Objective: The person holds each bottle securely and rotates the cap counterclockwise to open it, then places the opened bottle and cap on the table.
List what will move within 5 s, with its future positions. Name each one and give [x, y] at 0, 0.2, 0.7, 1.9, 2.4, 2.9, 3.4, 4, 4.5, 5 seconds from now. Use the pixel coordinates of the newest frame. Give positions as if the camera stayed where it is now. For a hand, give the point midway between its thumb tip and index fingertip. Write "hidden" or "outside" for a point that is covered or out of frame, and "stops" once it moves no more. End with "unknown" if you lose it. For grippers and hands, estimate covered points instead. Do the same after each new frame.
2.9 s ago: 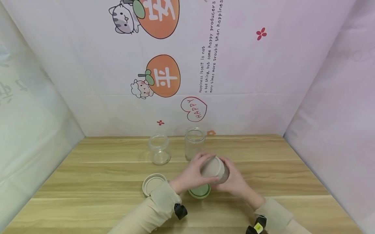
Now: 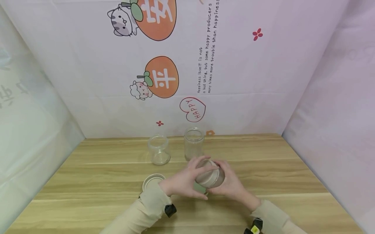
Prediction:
gray-beige screw lid: [207, 173] [206, 174] [203, 175] [206, 175] [206, 175] [205, 178] [204, 179] [202, 179] [202, 178] [202, 176]
left hand: [216, 183] [213, 184] [207, 182] [212, 172] [210, 169] [212, 185] [211, 188] [207, 186] [206, 184] [207, 180]

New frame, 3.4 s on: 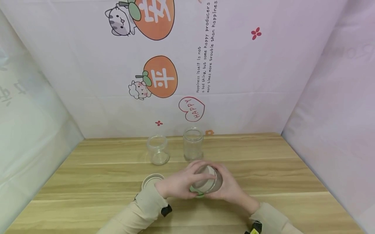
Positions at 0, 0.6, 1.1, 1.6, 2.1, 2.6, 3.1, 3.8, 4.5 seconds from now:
short clear jar: [214, 180] [214, 181] [214, 179] [215, 178] [219, 172] [222, 170] [230, 169] [255, 159] [267, 160]
gray-beige screw lid: [203, 179] [201, 179] [201, 178] [201, 176] [198, 167] [198, 166] [200, 165] [221, 175] [239, 183]
left hand: [210, 188] [206, 186] [206, 184] [206, 179] [204, 168] [203, 165] [202, 165] [224, 173] [242, 182]
right hand: [210, 180] [209, 182] [209, 181] [212, 179] [220, 173] [224, 171] [232, 169] [256, 160] [270, 158]

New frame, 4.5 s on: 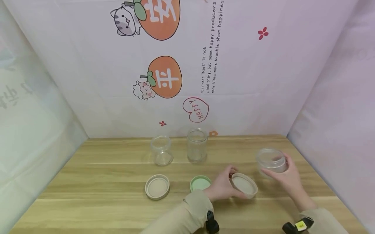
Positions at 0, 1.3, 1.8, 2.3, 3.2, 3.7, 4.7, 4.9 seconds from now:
short clear jar: [272, 162] [273, 164] [272, 164] [271, 163] [259, 161] [244, 156] [232, 149] [232, 150]
left hand: [247, 185] [250, 184] [250, 184] [250, 179] [225, 163] [203, 163] [191, 167] [191, 167]
right hand: [276, 161] [276, 163] [275, 163] [275, 162] [262, 159] [247, 153] [237, 146] [236, 147]

